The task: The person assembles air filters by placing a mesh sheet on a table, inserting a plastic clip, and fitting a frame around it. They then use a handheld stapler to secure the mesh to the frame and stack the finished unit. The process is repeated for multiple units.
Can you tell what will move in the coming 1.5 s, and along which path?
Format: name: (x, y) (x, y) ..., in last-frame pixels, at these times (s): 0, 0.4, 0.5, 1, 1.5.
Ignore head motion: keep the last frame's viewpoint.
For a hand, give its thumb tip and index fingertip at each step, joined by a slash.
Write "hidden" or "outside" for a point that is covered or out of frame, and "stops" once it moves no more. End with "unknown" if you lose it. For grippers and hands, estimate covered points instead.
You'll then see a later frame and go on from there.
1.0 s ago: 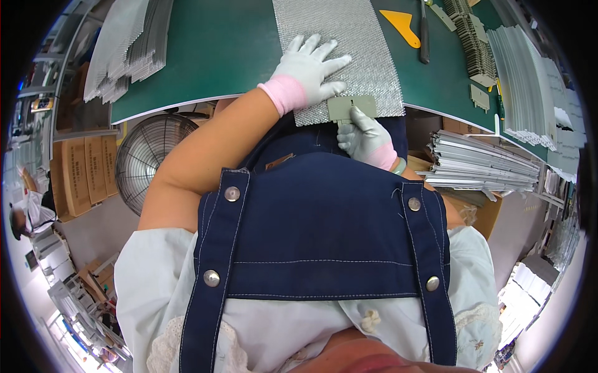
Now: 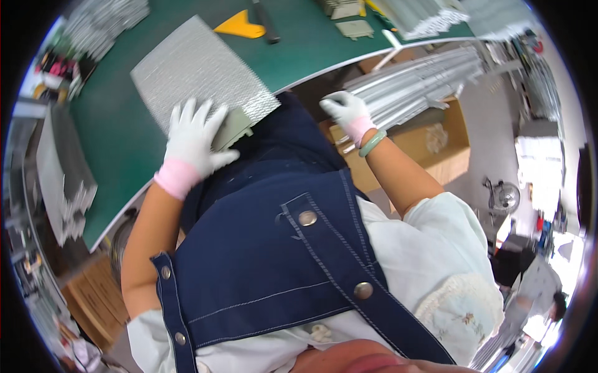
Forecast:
aluminum frame strip: hidden hidden (408, 120) (314, 78) (252, 192)
left hand: (223, 146)/(218, 100) (239, 128)/(220, 81) (249, 123)/(229, 75) (114, 114)/(192, 111) (169, 151)/(161, 147)
right hand: (327, 105)/(331, 105) (372, 127)/(369, 135) (385, 120)/(378, 127) (421, 90)/(394, 85) (300, 136)/(309, 65)

